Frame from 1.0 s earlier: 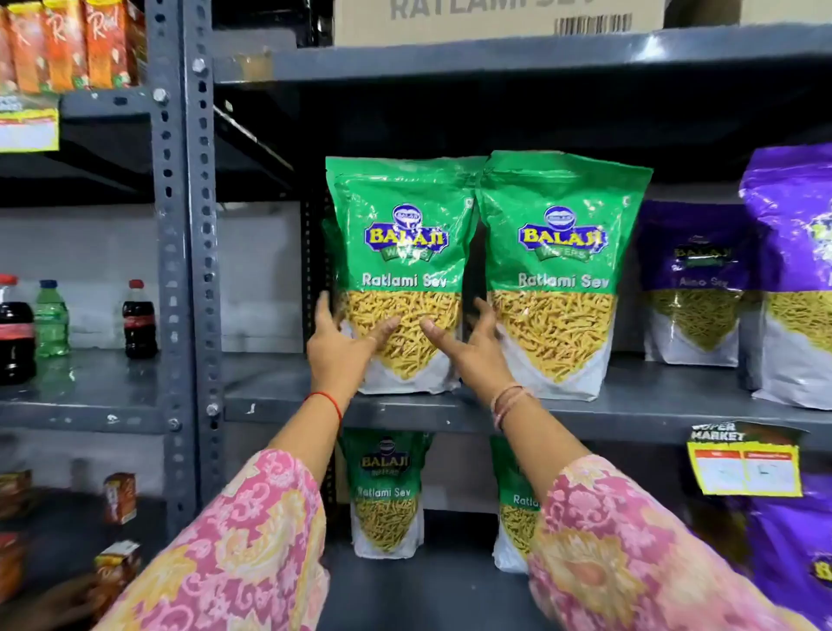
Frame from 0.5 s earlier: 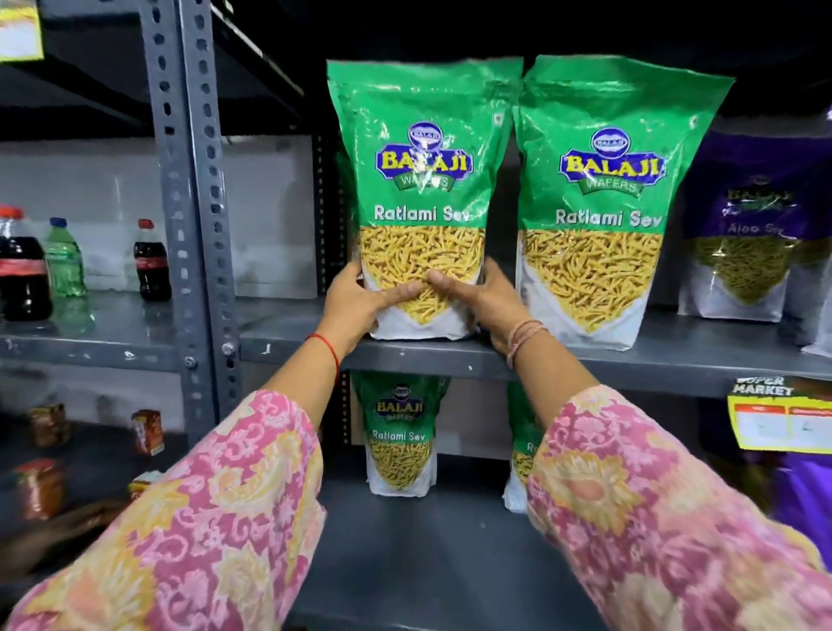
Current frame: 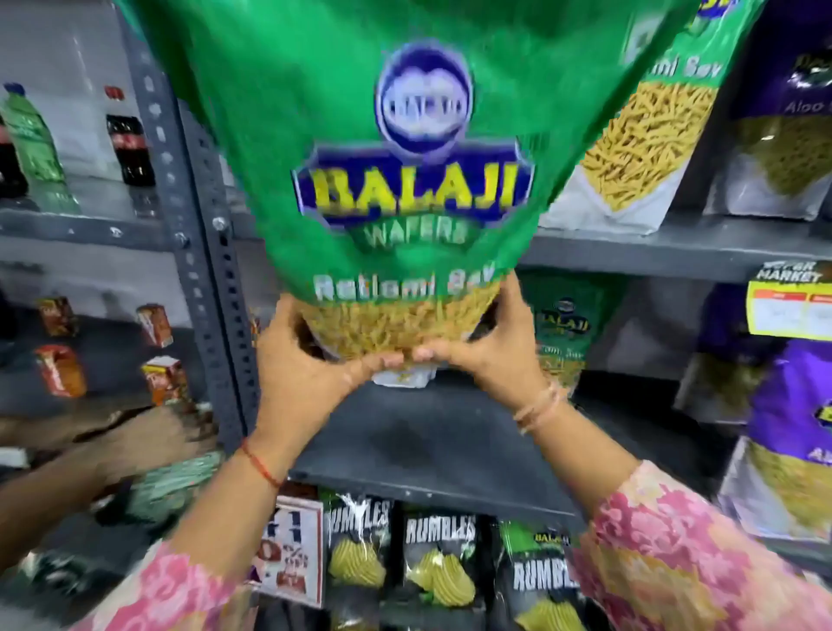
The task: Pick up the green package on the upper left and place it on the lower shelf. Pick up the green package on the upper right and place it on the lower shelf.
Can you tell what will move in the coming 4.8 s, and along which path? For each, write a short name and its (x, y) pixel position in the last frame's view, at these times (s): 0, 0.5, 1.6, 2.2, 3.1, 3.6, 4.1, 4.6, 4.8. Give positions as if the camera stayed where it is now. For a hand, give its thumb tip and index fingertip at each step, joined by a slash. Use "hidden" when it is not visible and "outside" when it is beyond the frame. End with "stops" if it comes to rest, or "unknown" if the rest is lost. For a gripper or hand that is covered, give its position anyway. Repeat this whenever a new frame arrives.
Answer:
green Balaji Ratlami Sev package: (406, 182) (427, 361) stops
green Balaji Ratlami Sev package: (643, 137) (643, 137) (643, 137) (643, 137) (642, 43) (628, 231) (561, 378) (558, 384) (562, 385)
left hand: (412, 359)/(345, 305) (421, 450)/(396, 415) (412, 429)/(400, 394) (504, 299)/(489, 291) (623, 159)/(552, 131) (639, 421)/(577, 338) (538, 444)/(519, 397) (535, 456)/(499, 404) (532, 436)/(504, 406)
right hand: (415, 339)/(454, 253) (430, 447)/(456, 396) (423, 424)/(448, 395) (541, 300)/(590, 272) (633, 144)/(659, 147) (654, 414)/(710, 339) (552, 453)/(588, 433) (550, 460)/(584, 436) (559, 430)/(614, 420)

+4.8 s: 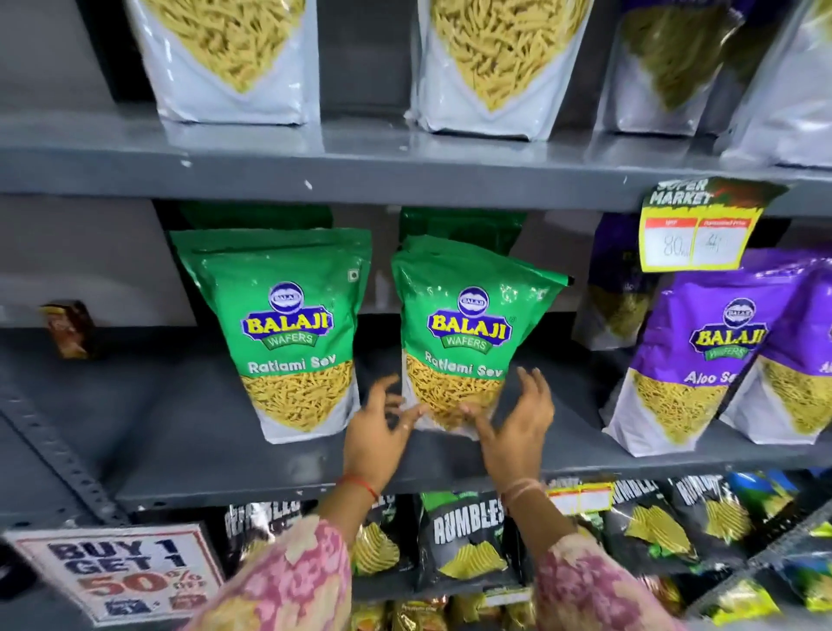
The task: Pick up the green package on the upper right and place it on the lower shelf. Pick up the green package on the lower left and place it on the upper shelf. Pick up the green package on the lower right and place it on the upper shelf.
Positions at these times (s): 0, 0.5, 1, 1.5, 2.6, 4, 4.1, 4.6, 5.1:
green Balaji Ratlami Sev package: (289, 332) (289, 332) (289, 332) (289, 332) (289, 332) (300, 334) (302, 331) (250, 327) (227, 347)
green Balaji Ratlami Sev package: (464, 336) (446, 336) stops
green Balaji Ratlami Sev package: (231, 55) (231, 55) outside outside (159, 107) stops
green Balaji Ratlami Sev package: (497, 62) (497, 62) (497, 62) (497, 62) outside (498, 113) stops
left hand: (428, 405)/(398, 374) outside (198, 35)/(197, 11) (77, 21)/outside (472, 93)/(459, 60) (290, 405)/(243, 372) (289, 419)/(271, 381) (232, 431)/(224, 388) (214, 457)/(196, 431)
right hand: (456, 395)/(513, 371) outside (243, 56)/(258, 34) (112, 24)/(224, 32) (517, 75)/(522, 56) (330, 417)/(367, 359) (325, 423)/(349, 371) (267, 433)/(290, 390) (272, 456)/(323, 404)

